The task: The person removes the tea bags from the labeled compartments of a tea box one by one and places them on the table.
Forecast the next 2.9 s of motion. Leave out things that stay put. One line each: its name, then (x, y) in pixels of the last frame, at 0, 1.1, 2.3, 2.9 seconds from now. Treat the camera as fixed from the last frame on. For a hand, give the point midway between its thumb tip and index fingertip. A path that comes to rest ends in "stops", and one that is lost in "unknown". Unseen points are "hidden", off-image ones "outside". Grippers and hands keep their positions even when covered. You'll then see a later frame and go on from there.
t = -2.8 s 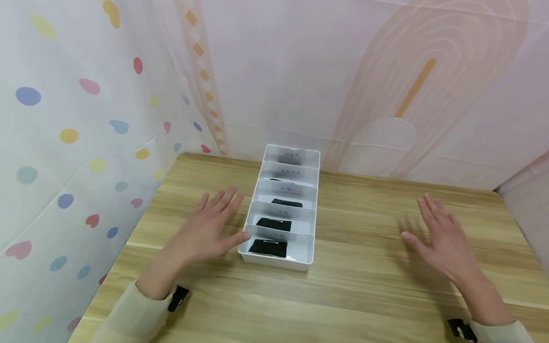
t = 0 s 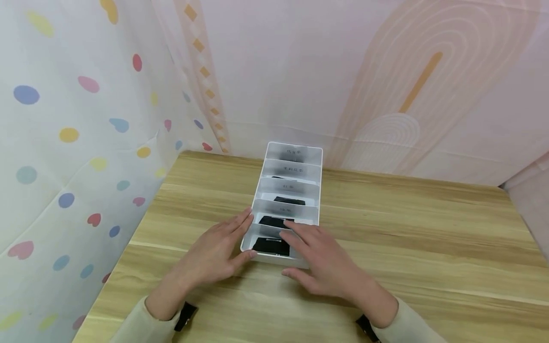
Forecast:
white and black tea bag: (271, 247) (268, 245) (273, 251) (288, 241)
right hand: (268, 251) (261, 255) (266, 253) (282, 233)

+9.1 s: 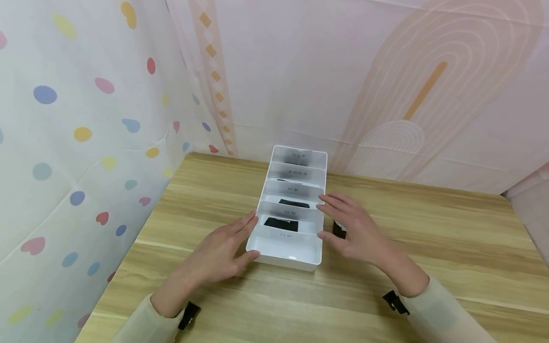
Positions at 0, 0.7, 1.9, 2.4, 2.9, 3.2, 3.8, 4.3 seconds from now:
green and black tea bag: (281, 224) (281, 224) (279, 225) (283, 229) (288, 224) (293, 219) (302, 211) (317, 207)
right hand: (304, 218) (278, 231) (277, 235) (277, 236) (281, 225) (287, 218) (299, 206) (316, 202)

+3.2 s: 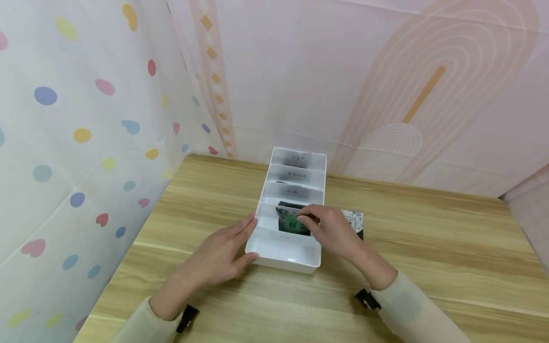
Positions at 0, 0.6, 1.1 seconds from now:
green and black tea bag: (293, 221) (302, 213) (316, 209)
right hand: (286, 219) (299, 208) (316, 204)

